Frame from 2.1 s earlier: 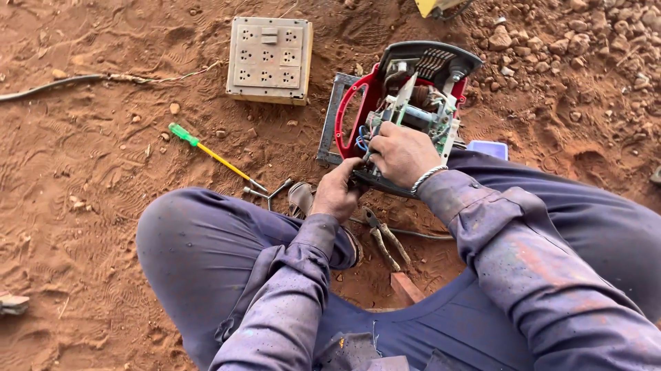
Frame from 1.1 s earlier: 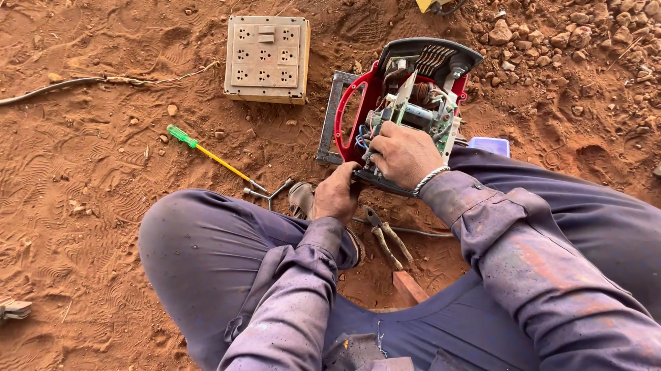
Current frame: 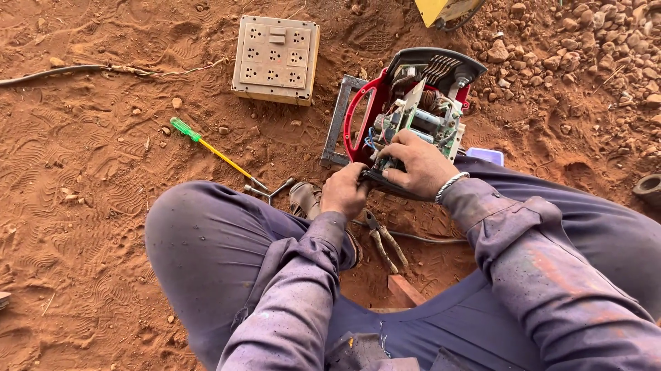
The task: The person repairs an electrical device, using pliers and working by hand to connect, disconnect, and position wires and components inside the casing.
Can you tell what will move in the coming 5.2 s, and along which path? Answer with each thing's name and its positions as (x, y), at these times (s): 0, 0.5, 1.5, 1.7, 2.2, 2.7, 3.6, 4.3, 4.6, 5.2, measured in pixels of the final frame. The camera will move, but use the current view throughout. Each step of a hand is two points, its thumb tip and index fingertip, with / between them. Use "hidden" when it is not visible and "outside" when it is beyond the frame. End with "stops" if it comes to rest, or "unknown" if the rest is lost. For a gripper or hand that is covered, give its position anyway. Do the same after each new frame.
red and black electrical device with open casing: (415, 120) (416, 119) (415, 122) (415, 121) (416, 122) (415, 124) (408, 133) (405, 138) (415, 134) (413, 129)
left hand: (368, 180)/(369, 168) (370, 182)/(368, 170) (368, 178)/(361, 177) (373, 183)/(367, 171) (374, 184)/(368, 176) (371, 182)/(368, 176) (355, 157)/(355, 153) (363, 162)/(362, 170) (370, 159)/(366, 157) (370, 157)/(374, 139)
right hand: (385, 175)/(382, 156) (387, 172)/(384, 159) (387, 170)/(382, 160) (388, 169)/(383, 160) (390, 171)/(385, 161) (390, 171)/(384, 160) (396, 157)/(391, 148) (389, 158)/(380, 157) (397, 172)/(391, 168) (397, 163)/(396, 162)

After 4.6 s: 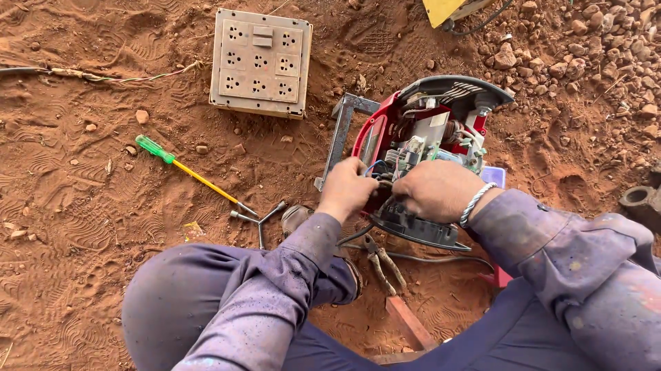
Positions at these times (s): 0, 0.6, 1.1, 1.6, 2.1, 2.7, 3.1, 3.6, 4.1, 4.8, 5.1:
left hand: (375, 180)/(370, 178) (379, 184)/(383, 163) (399, 215)/(403, 199) (381, 197)/(392, 189) (381, 194)/(391, 187) (379, 196)/(388, 185) (380, 197)/(389, 186) (375, 194)/(390, 184) (377, 195)/(392, 185) stops

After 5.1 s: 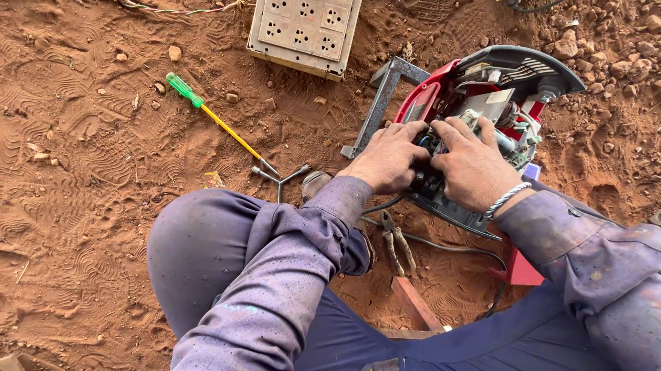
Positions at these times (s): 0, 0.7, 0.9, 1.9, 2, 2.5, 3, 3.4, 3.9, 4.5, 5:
left hand: (413, 174)/(426, 165) (412, 174)/(426, 166) (412, 174)/(425, 164) (411, 176)/(426, 164) (411, 175)/(426, 163) (413, 175)/(425, 167) (411, 175)/(425, 163) (427, 188)/(424, 161) (430, 174)/(428, 149) (430, 180)/(427, 170) (434, 179)/(432, 171)

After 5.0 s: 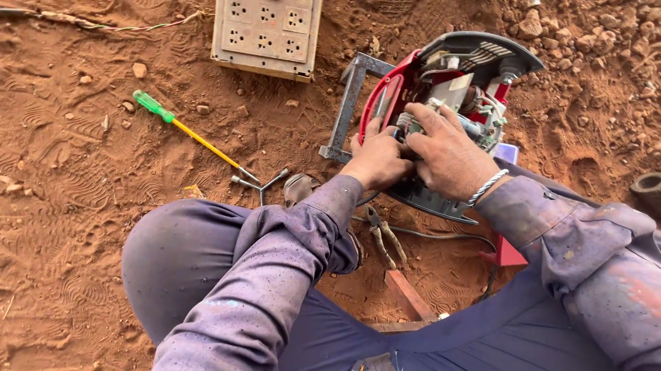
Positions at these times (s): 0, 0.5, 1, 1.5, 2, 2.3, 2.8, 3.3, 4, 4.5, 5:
left hand: (413, 167)/(412, 160) (409, 167)/(411, 157) (404, 166)/(403, 157) (409, 168)/(402, 160) (405, 170)/(399, 161) (404, 170)/(399, 164) (400, 168)/(395, 159) (402, 166)/(399, 159) (393, 157)/(390, 153) (404, 158)/(397, 150) (397, 162)/(395, 153)
right hand: (421, 166)/(412, 147) (448, 157)/(448, 145) (417, 241)/(409, 248) (414, 200)/(389, 190) (415, 199)/(388, 189) (414, 197)/(387, 189) (414, 195)/(388, 187) (412, 193)/(389, 184) stops

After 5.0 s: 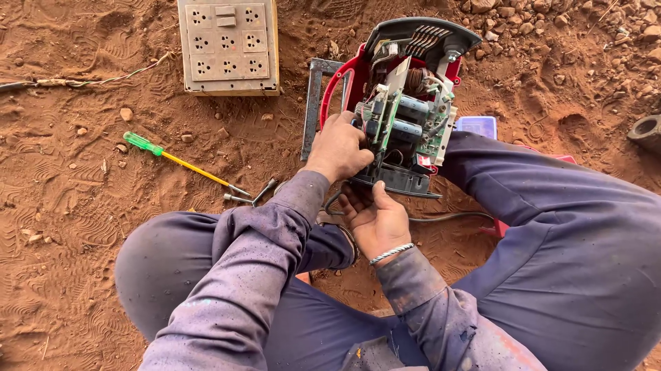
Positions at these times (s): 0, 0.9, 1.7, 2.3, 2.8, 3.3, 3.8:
left hand: (365, 158)/(363, 150) (372, 162)/(368, 155) (369, 158)/(373, 148) (365, 152)/(370, 140) (376, 147)/(366, 143) (377, 151)/(372, 148) (371, 156)/(367, 149)
right hand: (382, 181)/(363, 178) (384, 185)/(362, 177) (377, 186)/(355, 174) (379, 178)/(356, 170) (372, 183)/(344, 175) (370, 183)/(346, 179) (353, 192)/(342, 188)

